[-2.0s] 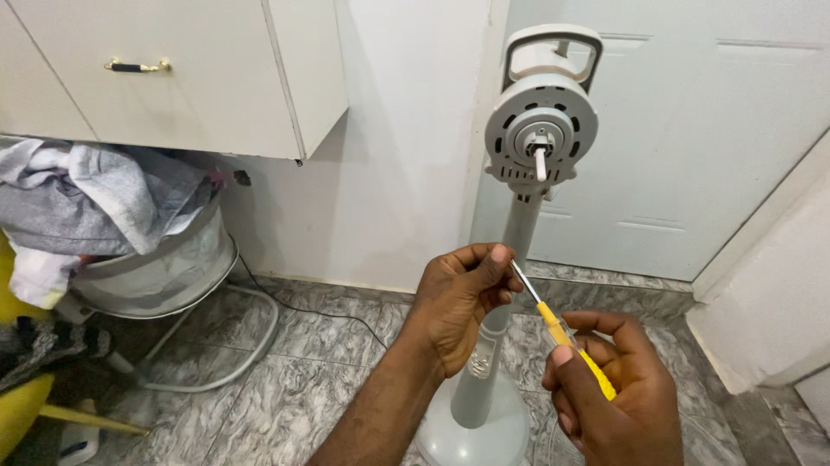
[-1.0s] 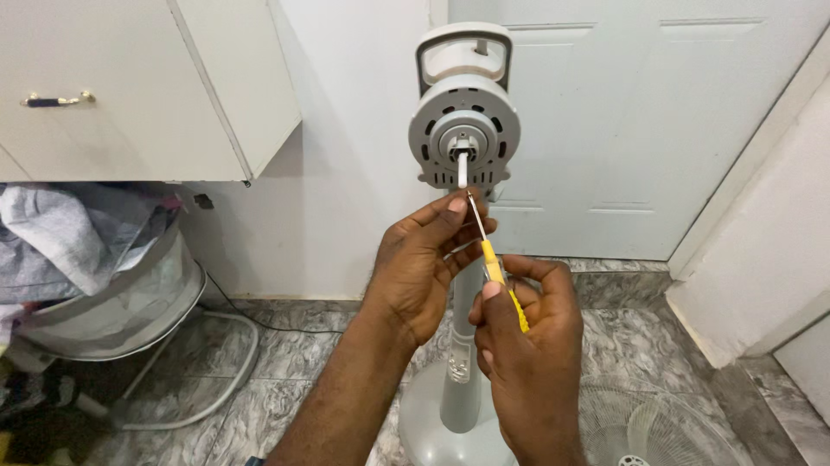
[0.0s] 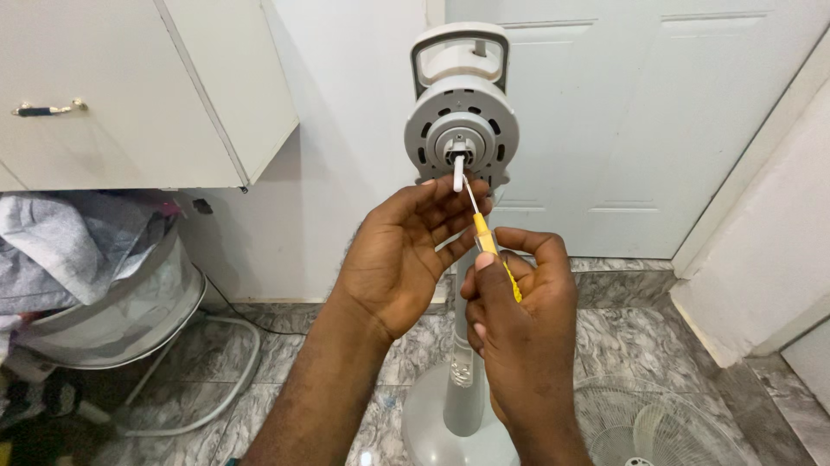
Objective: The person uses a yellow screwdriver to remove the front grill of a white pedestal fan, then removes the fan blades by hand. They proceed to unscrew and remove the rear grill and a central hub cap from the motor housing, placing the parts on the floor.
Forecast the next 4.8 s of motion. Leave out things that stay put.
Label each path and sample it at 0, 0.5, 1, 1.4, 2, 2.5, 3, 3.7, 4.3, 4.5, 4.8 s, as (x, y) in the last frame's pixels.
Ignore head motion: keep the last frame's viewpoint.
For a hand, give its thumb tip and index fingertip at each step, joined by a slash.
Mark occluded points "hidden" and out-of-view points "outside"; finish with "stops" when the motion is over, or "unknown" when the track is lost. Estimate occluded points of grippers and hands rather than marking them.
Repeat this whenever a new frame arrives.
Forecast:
yellow screwdriver: (485, 241) (489, 238) (479, 253) (453, 248) (464, 248) (459, 247) (465, 248) (468, 246) (465, 240) (468, 243) (471, 246)
left hand: (429, 183)/(461, 183) (432, 185)/(468, 187) (468, 210)/(491, 202) (466, 194)/(479, 196) (453, 200)/(490, 194) (439, 186)/(484, 197) (463, 201)/(490, 210) (453, 202)/(490, 208) (457, 185)/(473, 215) (425, 126)/(395, 118) (474, 69)/(462, 70)
right hand: (484, 254)/(489, 243) (486, 248)/(488, 238) (499, 241)/(470, 243) (455, 259)/(445, 265) (498, 264)/(457, 255) (487, 268)/(445, 267) (487, 270)/(451, 282) (486, 268)/(448, 275) (483, 258)/(456, 266) (478, 260)/(461, 274) (493, 253)/(471, 287)

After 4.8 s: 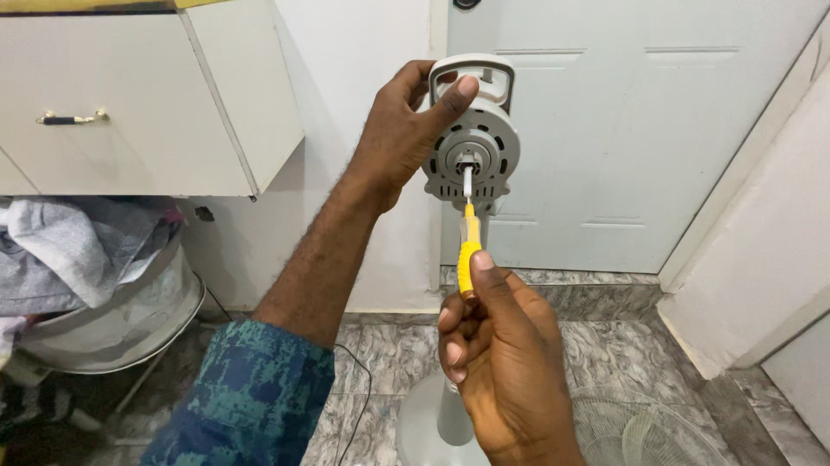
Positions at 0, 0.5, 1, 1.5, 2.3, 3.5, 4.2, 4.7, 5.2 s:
yellow screwdriver: (469, 243) (480, 240) (462, 258) (370, 254) outside outside hidden hidden hidden
white wire rear fan grill: (630, 443) (630, 443) (630, 443) (630, 443) (630, 443) (630, 443) (630, 443) (630, 443) outside
left hand: (471, 88)/(460, 87) (478, 100)/(454, 93) (474, 98)/(453, 85) (361, 101)/(345, 86) outside outside (700, 418)/(708, 445) outside outside
right hand: (489, 255)/(469, 287) (509, 259)/(466, 265) (496, 284)/(445, 281) (410, 293)/(391, 296) outside outside outside outside outside

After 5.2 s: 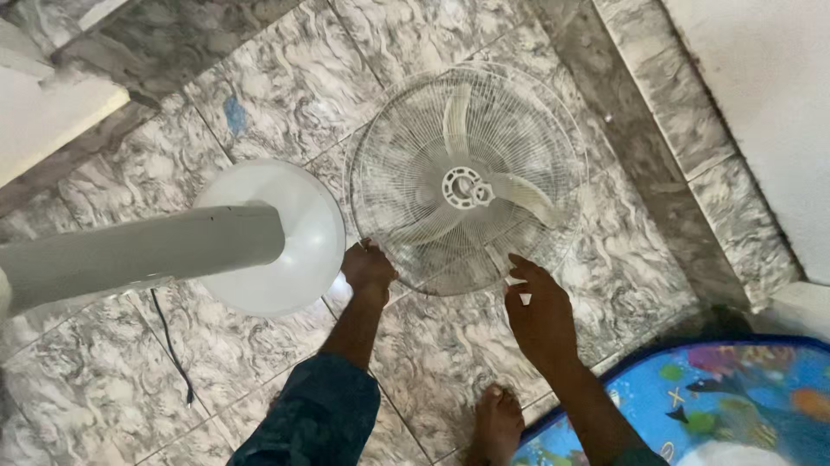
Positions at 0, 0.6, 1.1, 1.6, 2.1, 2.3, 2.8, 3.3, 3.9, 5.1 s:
white plastic lock nut: (482, 194) (482, 194) (710, 216) (704, 348) outside (581, 265) (464, 143) (452, 148) hidden (333, 61)
left hand: (375, 243)/(374, 238) (322, 301)/(337, 290) outside outside unknown
right hand: (508, 287)/(510, 253) (590, 264)/(640, 191) outside outside unknown

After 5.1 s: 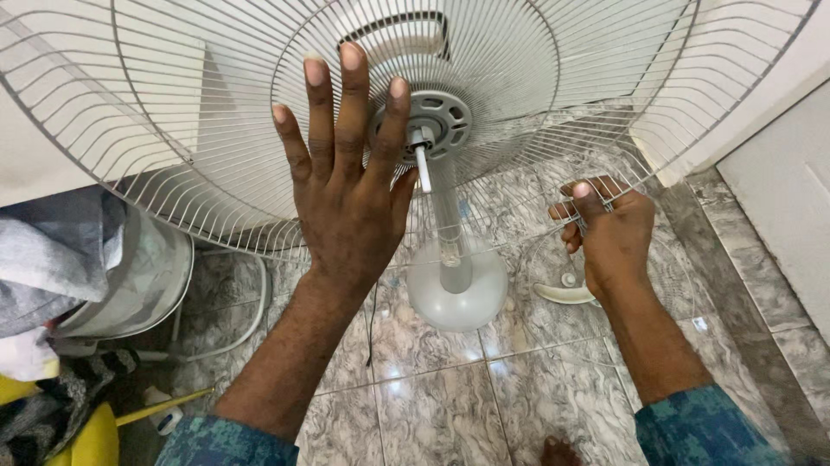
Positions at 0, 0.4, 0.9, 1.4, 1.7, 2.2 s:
white plastic lock nut: (593, 214) (590, 210) (592, 203) (592, 198) (607, 230) (490, 268)
left hand: (420, 162)/(401, 87) (415, 157)/(401, 94) (411, 164)/(394, 98) (409, 158)/(410, 105) (405, 155)/(412, 98) (418, 151)/(414, 98)
right hand: (575, 185)/(565, 192) (573, 180)/(564, 190) (576, 174)/(566, 180) (575, 167)/(569, 172) (585, 245)/(605, 205) (458, 276)/(504, 250)

